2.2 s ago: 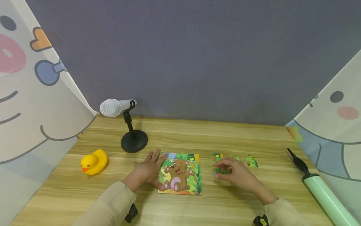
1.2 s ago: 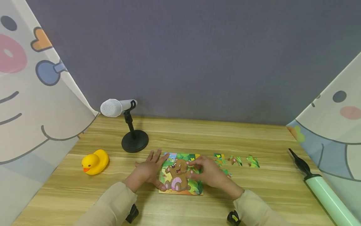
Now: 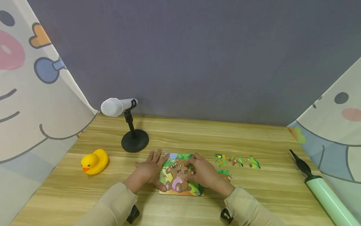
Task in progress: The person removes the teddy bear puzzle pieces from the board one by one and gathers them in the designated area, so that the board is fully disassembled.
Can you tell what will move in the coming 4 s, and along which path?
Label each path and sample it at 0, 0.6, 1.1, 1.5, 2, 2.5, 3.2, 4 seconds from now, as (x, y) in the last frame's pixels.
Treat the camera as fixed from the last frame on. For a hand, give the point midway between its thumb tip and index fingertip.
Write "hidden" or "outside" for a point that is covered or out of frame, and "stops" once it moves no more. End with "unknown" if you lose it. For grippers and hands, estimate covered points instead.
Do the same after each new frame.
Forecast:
brown bear torso puzzle piece: (183, 172) (183, 171) (184, 170) (191, 169) (203, 168) (220, 169) (241, 175) (244, 178)
right hand: (184, 177) (184, 177) (188, 173) (193, 172) (205, 172) (224, 172) (246, 179) (250, 186)

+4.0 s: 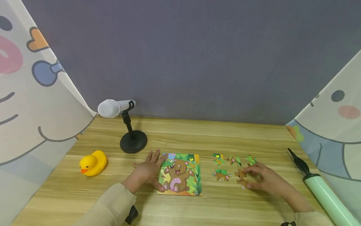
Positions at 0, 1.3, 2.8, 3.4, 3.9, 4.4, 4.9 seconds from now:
pink and brown bear belly puzzle piece: (179, 187) (179, 187) (179, 187) (179, 185) (181, 183) (184, 180) (194, 174)
right hand: (247, 185) (202, 180) (182, 191) (185, 187) (185, 188) (188, 184) (197, 180)

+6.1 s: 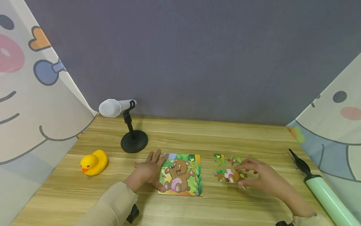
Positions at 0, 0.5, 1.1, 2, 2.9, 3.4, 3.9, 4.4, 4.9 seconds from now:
pink and brown bear belly puzzle piece: (233, 175) (251, 177) (259, 180) stops
right hand: (239, 181) (258, 182) (268, 185) (260, 176) (215, 170) (195, 169) (180, 169) (172, 172) (172, 172)

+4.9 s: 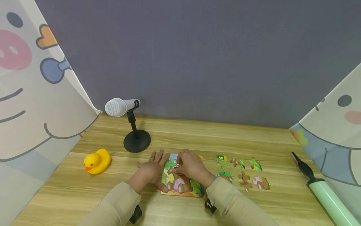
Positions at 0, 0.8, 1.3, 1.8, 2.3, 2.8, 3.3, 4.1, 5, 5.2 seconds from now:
blue and green corner puzzle piece: (171, 160) (172, 161) (173, 161) (178, 162) (192, 168) (210, 172) (227, 182) (231, 193) stops
right hand: (175, 172) (175, 170) (175, 170) (180, 169) (194, 172) (213, 177) (231, 188) (234, 200) (214, 188) (205, 184)

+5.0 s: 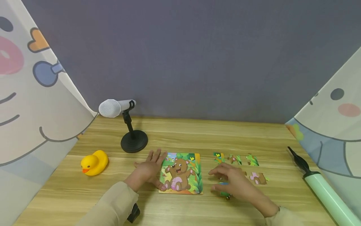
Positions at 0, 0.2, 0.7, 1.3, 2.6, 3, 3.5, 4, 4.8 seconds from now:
bear mouth and paw puzzle piece: (169, 171) (169, 171) (169, 171) (169, 171) (172, 170) (175, 168) (178, 165) (180, 164) (190, 167)
right hand: (211, 185) (202, 181) (183, 177) (172, 177) (173, 173) (174, 171) (177, 170) (179, 169) (190, 171)

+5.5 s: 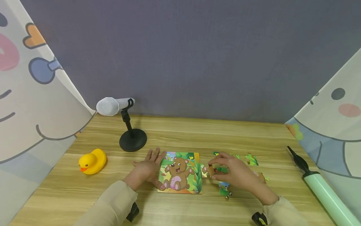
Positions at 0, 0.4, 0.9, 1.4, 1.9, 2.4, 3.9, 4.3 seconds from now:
bear mouth and paw puzzle piece: (210, 171) (223, 177) (240, 185) (248, 193) (248, 195) stops
right hand: (211, 175) (226, 180) (244, 189) (253, 200) (254, 203) (249, 194) (178, 185) (172, 188)

